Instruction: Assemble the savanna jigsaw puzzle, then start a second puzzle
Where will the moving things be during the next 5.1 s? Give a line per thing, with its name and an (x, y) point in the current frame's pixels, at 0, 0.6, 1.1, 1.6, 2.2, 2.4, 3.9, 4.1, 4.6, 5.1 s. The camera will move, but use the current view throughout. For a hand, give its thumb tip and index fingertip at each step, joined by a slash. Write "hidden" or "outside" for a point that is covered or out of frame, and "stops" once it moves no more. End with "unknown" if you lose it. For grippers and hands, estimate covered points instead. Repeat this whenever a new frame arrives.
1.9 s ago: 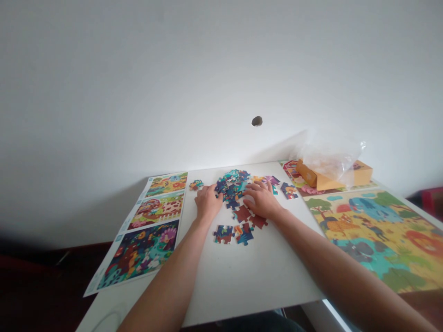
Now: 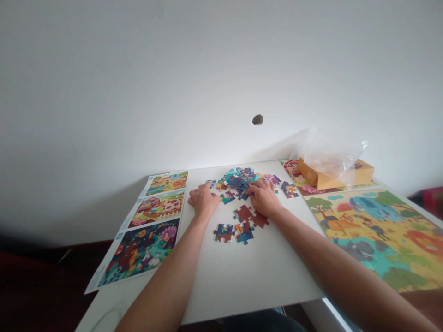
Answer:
left hand: (213, 194)/(213, 184) (224, 193)/(224, 189) (235, 196)/(232, 184) (228, 193)/(226, 187) (229, 193)/(228, 182) (236, 197)/(237, 185) (232, 195)/(233, 184) (233, 196)/(234, 181) (236, 195)/(232, 184) (235, 196)/(236, 191)
right hand: (253, 196)/(247, 195) (254, 196)/(246, 194) (244, 201)/(240, 192) (250, 192)/(249, 190) (252, 191)/(248, 188) (251, 193)/(250, 179) (249, 190)/(247, 191) (250, 190)/(247, 190) (249, 191)/(246, 187) (247, 184)/(243, 179)

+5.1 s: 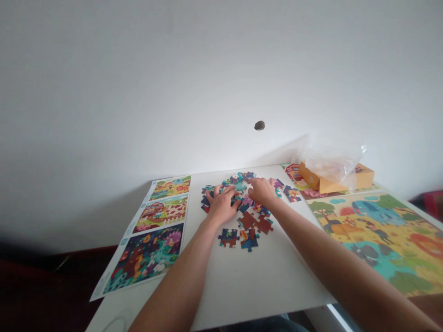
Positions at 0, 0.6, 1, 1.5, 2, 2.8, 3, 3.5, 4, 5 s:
left hand: (238, 200)/(239, 195) (235, 199)/(232, 191) (229, 197)/(232, 190) (230, 199)/(230, 187) (230, 199)/(233, 188) (229, 198)/(230, 189) (228, 197)/(227, 188) (227, 193)/(224, 185) (217, 195)/(213, 188) (216, 193)/(214, 187)
right hand: (250, 189)/(246, 184) (243, 190)/(239, 186) (248, 188)/(246, 181) (248, 194)/(237, 179) (251, 193)/(240, 181) (244, 192)/(240, 182) (247, 191)/(242, 181) (244, 187)/(244, 179) (243, 191)/(242, 182) (237, 194)/(235, 189)

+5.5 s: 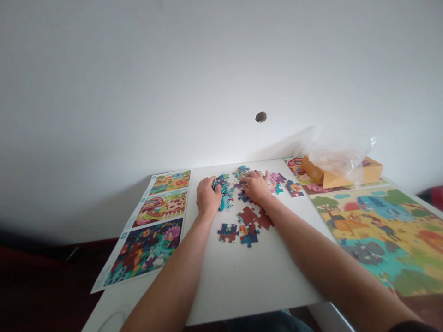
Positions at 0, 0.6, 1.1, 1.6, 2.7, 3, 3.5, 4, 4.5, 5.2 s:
orange and teal puzzle piece: hidden hidden (257, 187) (257, 187) (249, 191) (243, 189) (241, 195) (243, 206) (234, 237) (234, 237)
left hand: (217, 186)/(216, 178) (230, 190)/(227, 182) (239, 198)/(232, 183) (238, 196)/(236, 186) (242, 194)/(246, 188) (236, 189)/(242, 190) (232, 193)/(236, 196) (234, 199)/(240, 202) (233, 202)/(249, 194) (235, 196)/(244, 198)
right hand: (244, 184)/(241, 183) (250, 178)/(246, 175) (260, 195)/(265, 185) (263, 192)/(259, 188) (258, 190)/(250, 190) (259, 192)/(249, 181) (258, 198)/(248, 191) (260, 186)/(258, 182) (259, 195)/(255, 185) (255, 198)/(250, 197)

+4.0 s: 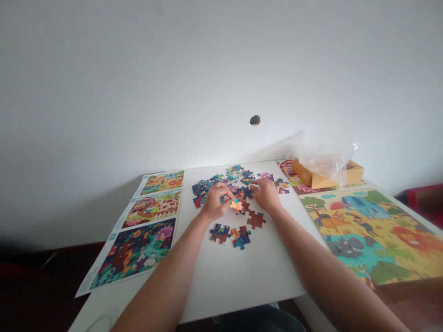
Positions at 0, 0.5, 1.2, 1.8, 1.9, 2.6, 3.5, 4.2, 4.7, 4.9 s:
orange and teal puzzle piece: (236, 206) (228, 235) (228, 235) (228, 235) (228, 235) (228, 235) (223, 239) (235, 218) (243, 220) (245, 222)
blue puzzle piece with orange figure: (241, 237) (241, 237) (241, 237) (241, 237) (241, 237) (241, 237) (249, 240) (250, 235) (256, 240) (256, 240)
left hand: (228, 200)/(233, 202) (227, 203)/(242, 195) (228, 197)/(237, 198) (221, 200)/(228, 187) (216, 198)/(218, 184) (219, 190)/(221, 183) (229, 200)/(231, 205) (229, 203)/(232, 207) (232, 205)/(239, 206) (245, 216)/(249, 214)
right hand: (254, 187)/(252, 183) (252, 195)/(248, 185) (248, 199)/(244, 198) (251, 193)/(249, 188) (250, 193)/(247, 189) (236, 218)/(232, 214) (232, 241)/(221, 229) (241, 224)/(235, 213) (248, 203)/(248, 206) (257, 185)/(257, 192)

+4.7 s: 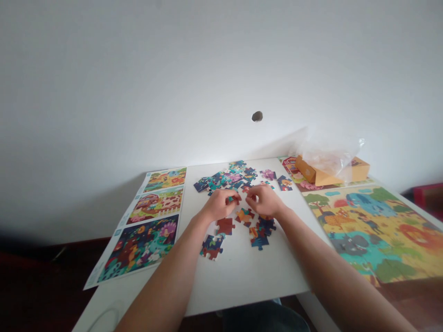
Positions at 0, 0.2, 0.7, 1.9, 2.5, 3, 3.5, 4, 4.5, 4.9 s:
left hand: (234, 202)/(241, 203) (247, 212)/(252, 210) (252, 226)/(258, 220) (211, 191)/(211, 184) (214, 193)/(225, 182) (232, 196)/(234, 187) (231, 194)/(229, 185) (234, 196)/(235, 186) (232, 194)/(231, 185) (231, 195)/(231, 184)
right hand: (250, 199)/(250, 203) (260, 182)/(259, 189) (260, 182)/(260, 192) (240, 208)/(234, 200) (243, 198)/(241, 190) (239, 203)/(235, 196) (255, 190)/(253, 185) (250, 193)/(244, 186) (257, 193)/(246, 185) (237, 222)/(228, 213)

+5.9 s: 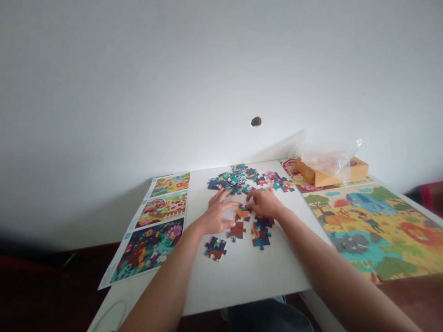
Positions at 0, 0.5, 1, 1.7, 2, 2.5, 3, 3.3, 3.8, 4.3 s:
orange and teal puzzle piece: (243, 213) (242, 212) hidden hidden hidden (240, 229) (240, 228) (240, 224) (234, 225) (235, 227)
brown puzzle piece with teal tab: (237, 230) (240, 231) (235, 228) (242, 218) (240, 237) (236, 253) stops
navy multicolored puzzle piece: (215, 248) (215, 248) (215, 248) (222, 221) (223, 213) (229, 211) (230, 211) (231, 211) (232, 207) (232, 207)
left hand: (232, 224)/(240, 207) (237, 220)/(239, 206) (227, 211)/(235, 199) (223, 217)/(228, 199) (221, 207)/(225, 201) (227, 205)/(227, 205) (224, 211)/(229, 206) (225, 210)/(229, 206) (228, 207)/(231, 203) (228, 205)/(229, 203)
right hand: (248, 204)/(247, 202) (249, 203)/(244, 205) (230, 241)/(225, 225) (237, 231)/(234, 214) (235, 227)/(231, 220) (245, 220)/(246, 218) (252, 226)/(240, 222) (244, 229)/(246, 219) (245, 234)/(239, 213) (243, 231)/(237, 218)

